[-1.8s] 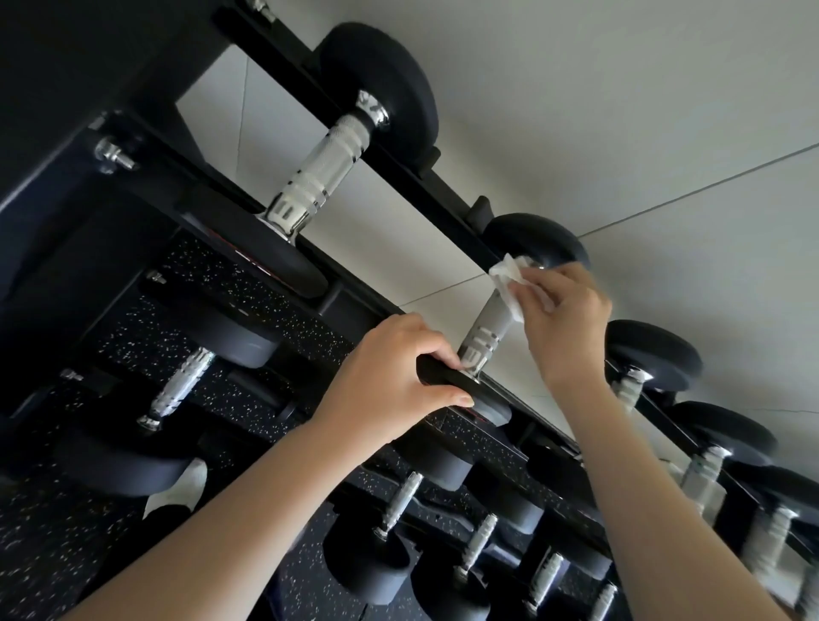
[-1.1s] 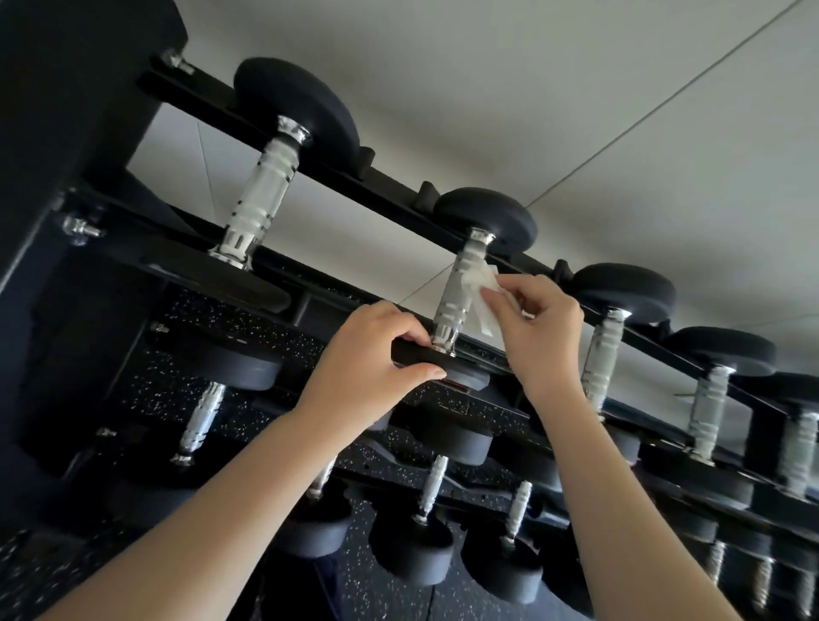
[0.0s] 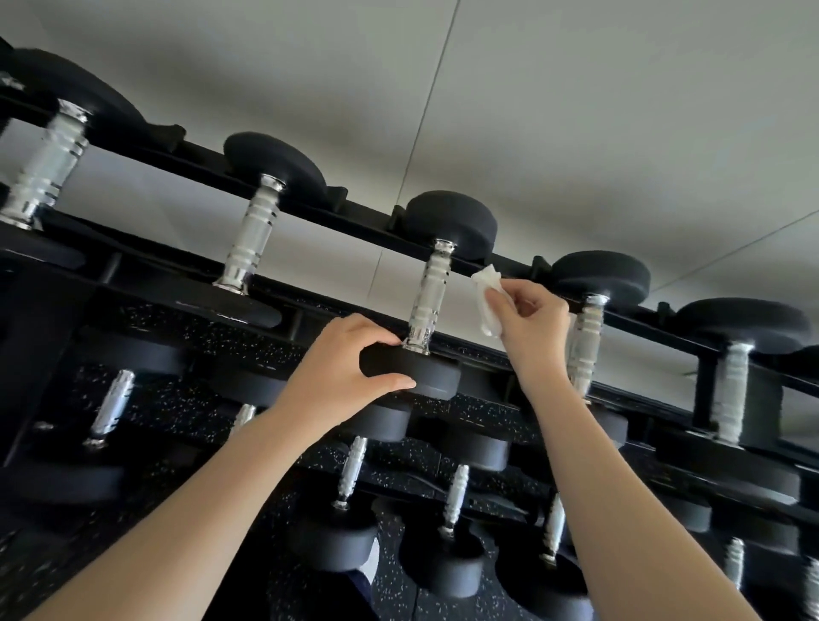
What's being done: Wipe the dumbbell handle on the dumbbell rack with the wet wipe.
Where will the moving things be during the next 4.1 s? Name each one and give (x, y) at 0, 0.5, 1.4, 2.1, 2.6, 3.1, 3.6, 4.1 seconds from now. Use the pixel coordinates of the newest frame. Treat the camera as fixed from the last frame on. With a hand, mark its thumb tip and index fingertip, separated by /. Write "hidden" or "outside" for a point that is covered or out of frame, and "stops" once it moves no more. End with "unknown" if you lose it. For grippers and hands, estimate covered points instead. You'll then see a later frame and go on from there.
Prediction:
white wet wipe: (488, 297) (449, 257) (419, 337) (437, 337) (453, 276) (453, 286) (444, 308) (444, 300)
right hand: (491, 290)/(492, 282) (454, 254)/(454, 247) (424, 341)/(420, 334) (435, 341)/(437, 338) (449, 283)/(452, 276) (449, 291)/(451, 284) (443, 309)/(430, 305) (445, 301)/(431, 297)

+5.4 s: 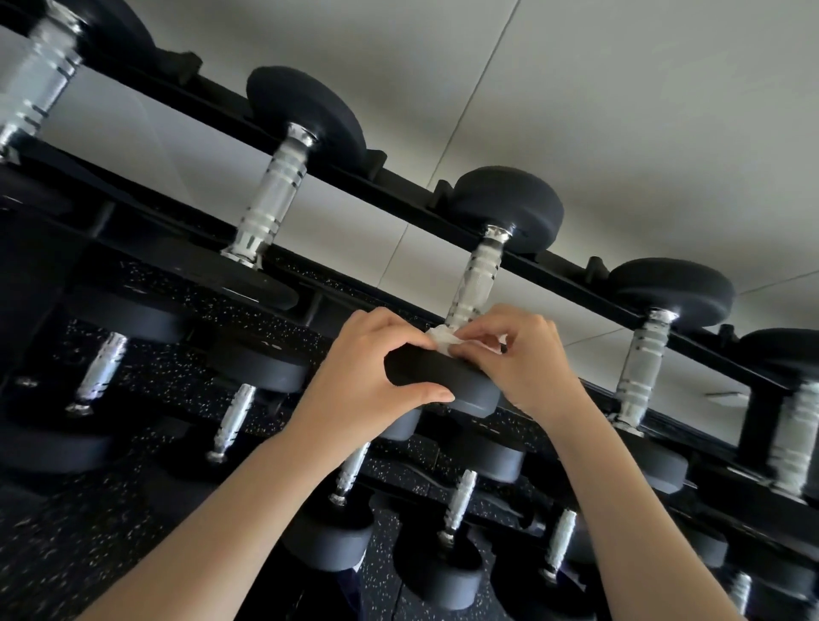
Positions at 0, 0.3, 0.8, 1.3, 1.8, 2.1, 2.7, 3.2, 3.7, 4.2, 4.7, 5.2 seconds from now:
white wet wipe: (445, 338) (463, 330) (457, 269) (457, 249) (452, 317) (456, 299) (448, 279) (462, 282) (459, 332) (735, 428) (688, 337) (663, 324)
left hand: (455, 395)/(441, 349) (450, 392)/(432, 349) (453, 390)/(431, 345) (450, 389)/(429, 344) (450, 392)/(429, 346) (451, 389)/(429, 346) (452, 389)/(430, 344) (451, 389)/(430, 346) (451, 390)/(432, 347) (617, 421)/(587, 376) (675, 485)/(662, 432) (656, 484)/(648, 438)
right hand: (451, 346)/(451, 337) (435, 332)/(431, 328) (464, 257)/(464, 260) (465, 239)/(472, 237) (434, 313)/(431, 327) (445, 278)/(448, 285) (454, 264)/(463, 262) (465, 278)/(474, 271) (464, 332)/(467, 324) (742, 425)/(747, 427) (699, 341)/(700, 343) (668, 339)/(671, 334)

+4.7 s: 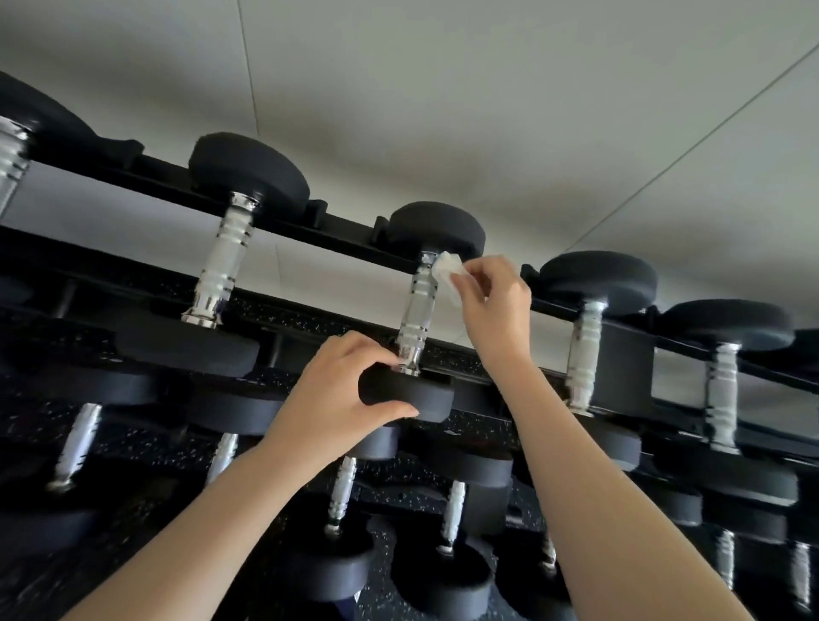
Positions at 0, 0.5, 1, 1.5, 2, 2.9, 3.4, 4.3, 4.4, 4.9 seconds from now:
white wet wipe: (447, 273) (430, 266) (429, 283) (434, 277) (422, 294) (398, 351) (441, 267) (442, 310) (450, 285) (433, 351)
right hand: (456, 274)/(459, 277) (439, 279)/(439, 274) (436, 295)/(433, 287) (437, 288)/(436, 280) (430, 304)/(427, 294) (407, 357)/(398, 352) (444, 278)/(442, 270) (435, 315)/(439, 307) (441, 293)/(445, 286) (428, 354)/(433, 349)

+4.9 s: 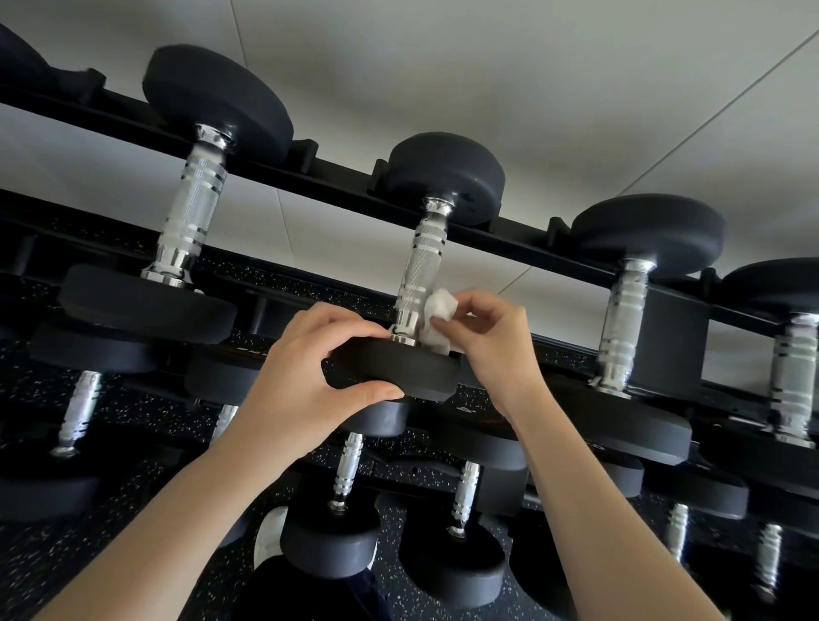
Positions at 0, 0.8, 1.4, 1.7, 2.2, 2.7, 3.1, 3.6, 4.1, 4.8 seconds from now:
white wet wipe: (438, 318) (438, 305) (449, 244) (441, 268) (443, 249) (444, 229) (424, 305) (416, 315) (404, 315) (409, 271)
left hand: (403, 389)/(399, 335) (400, 387)/(397, 337) (400, 386)/(397, 339) (399, 386)/(398, 339) (400, 386)/(396, 338) (399, 386)/(396, 340) (398, 384)/(395, 339) (396, 386)/(396, 339) (395, 384)/(395, 327) (389, 388)/(383, 331)
right hand: (432, 321)/(436, 315) (442, 298)/(426, 293) (465, 239)/(435, 235) (447, 265)/(444, 262) (444, 247)/(426, 249) (444, 227)/(435, 226) (426, 303)/(429, 301) (416, 320)/(427, 310) (391, 318)/(386, 314) (400, 252)/(397, 256)

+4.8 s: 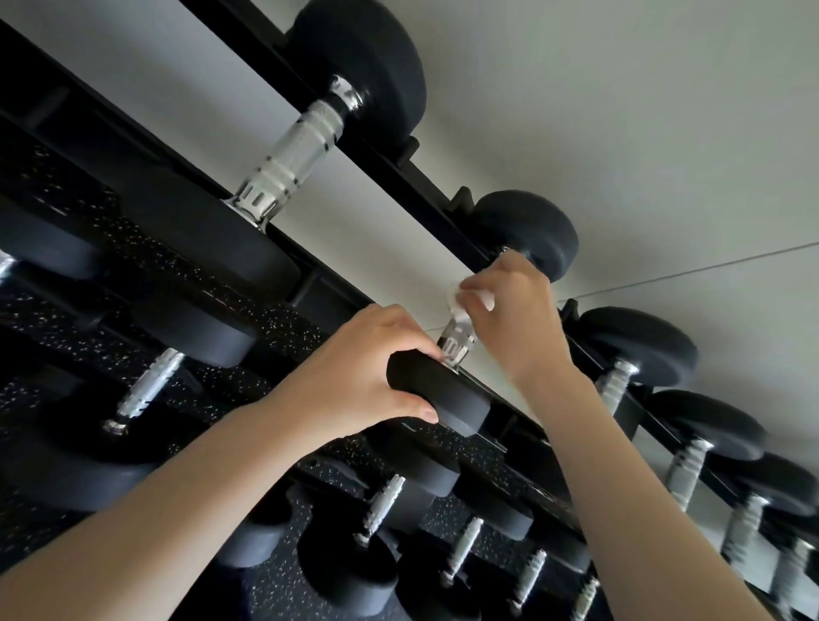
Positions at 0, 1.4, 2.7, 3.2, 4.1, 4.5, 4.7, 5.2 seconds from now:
white wet wipe: (467, 305) (456, 327) (650, 416) (612, 411) (587, 448) (625, 378) (628, 369) (591, 440)
left hand: (439, 415)/(450, 361) (437, 413)/(438, 356) (599, 519)/(601, 467) (599, 523)/(607, 471) (611, 529)/(601, 467) stops
right hand: (468, 285)/(460, 286) (452, 316)/(448, 314) (661, 413)/(656, 403) (614, 411)/(622, 408) (590, 450)/(596, 448) (631, 386)/(635, 383) (635, 373)/(637, 370) (595, 440)/(601, 437)

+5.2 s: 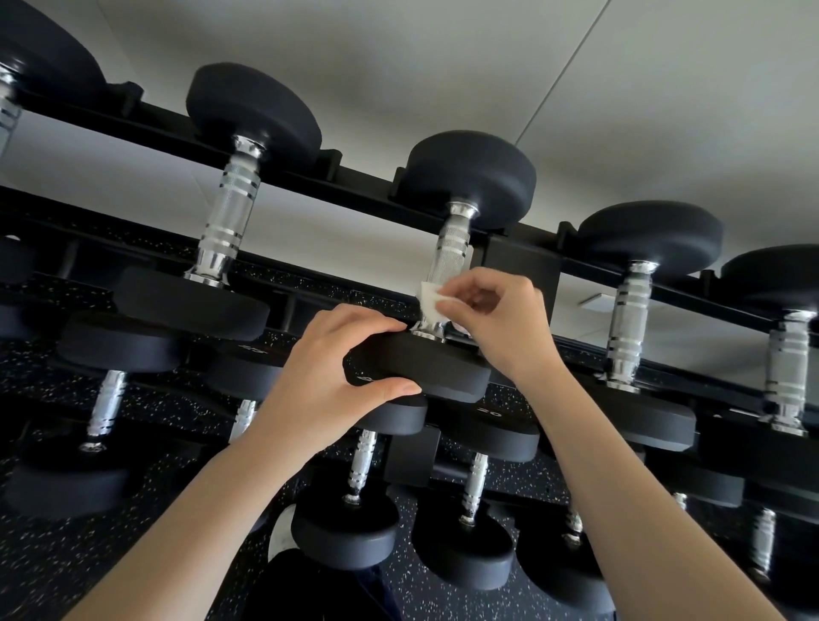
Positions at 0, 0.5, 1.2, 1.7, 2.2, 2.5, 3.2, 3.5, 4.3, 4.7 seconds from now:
white wet wipe: (431, 303) (444, 330) (456, 312) (473, 247) (470, 253) (476, 231) (466, 270) (475, 244) (460, 300) (454, 227)
right hand: (438, 303)/(441, 296) (443, 334)/(447, 329) (454, 311)/(459, 304) (471, 242)/(478, 235) (472, 251)/(477, 243) (473, 236)/(478, 229) (461, 275)/(467, 268) (468, 248)/(478, 242) (466, 297)/(462, 293) (473, 222)/(465, 220)

